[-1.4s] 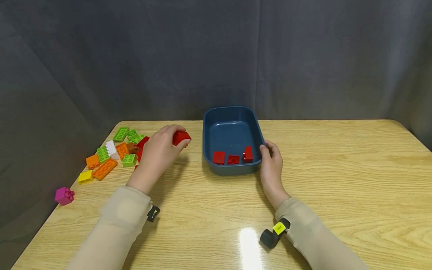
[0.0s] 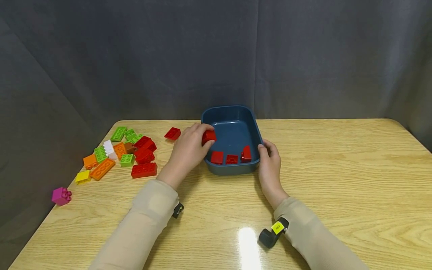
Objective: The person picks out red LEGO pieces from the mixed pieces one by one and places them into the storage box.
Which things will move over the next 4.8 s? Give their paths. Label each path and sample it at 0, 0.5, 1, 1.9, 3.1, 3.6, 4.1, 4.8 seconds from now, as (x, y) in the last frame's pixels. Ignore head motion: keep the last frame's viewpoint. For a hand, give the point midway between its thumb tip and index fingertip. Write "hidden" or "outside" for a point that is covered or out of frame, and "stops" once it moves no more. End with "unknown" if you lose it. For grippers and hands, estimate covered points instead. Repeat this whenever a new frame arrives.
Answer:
tall red square brick: (209, 137) (213, 140) (213, 141) (227, 142) stops
left hand: (215, 136) (218, 140) (218, 141) (208, 139) (169, 156) (164, 161) (158, 165) (155, 167)

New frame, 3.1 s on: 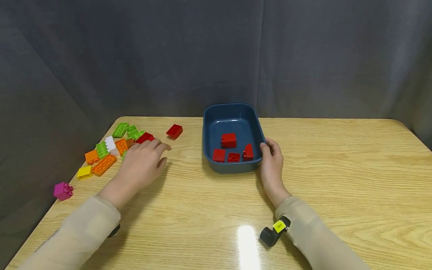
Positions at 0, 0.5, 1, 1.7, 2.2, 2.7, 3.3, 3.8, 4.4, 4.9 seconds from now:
long red rectangular brick: (149, 166) (149, 166) (149, 166) (152, 165) (156, 163) (163, 158) (177, 152) (189, 143) (199, 134) (214, 132)
left hand: (171, 153) (166, 158) (160, 162) (157, 164) (162, 163) (169, 157) (183, 151) (194, 144) (204, 135) (217, 133)

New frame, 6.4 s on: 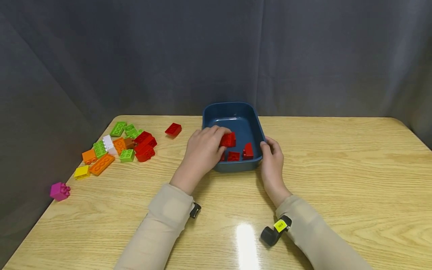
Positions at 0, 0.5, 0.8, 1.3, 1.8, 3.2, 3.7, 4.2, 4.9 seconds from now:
red curved brick: (144, 153) (144, 153) (144, 153) (144, 153) (144, 153) (144, 153) (151, 151) (153, 152) (156, 147)
left hand: (228, 140) (227, 140) (225, 140) (217, 136) (198, 135) (155, 147) (154, 149) (156, 151) (160, 146)

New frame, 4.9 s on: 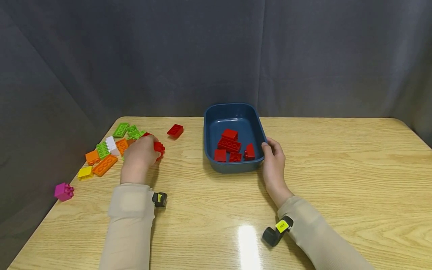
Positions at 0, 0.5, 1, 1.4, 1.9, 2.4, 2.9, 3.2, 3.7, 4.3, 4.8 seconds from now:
red curved brick: (159, 149) (161, 132) (170, 126) (181, 127) (196, 128) (210, 132) (221, 139) (227, 142) (231, 143) (231, 146) (240, 153)
left hand: (163, 147) (166, 131) (173, 126) (184, 127) (198, 127) (212, 132) (222, 137) (227, 141) (232, 143) stops

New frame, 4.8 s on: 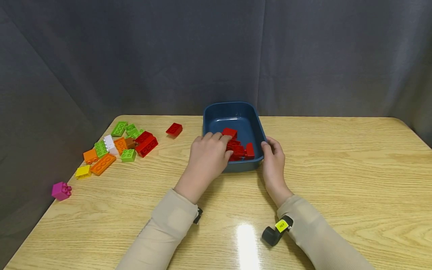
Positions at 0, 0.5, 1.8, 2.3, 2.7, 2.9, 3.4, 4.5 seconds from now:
left hand: (231, 144) (219, 135) (177, 126) (167, 130) (165, 133) (165, 135) (164, 137) (159, 140)

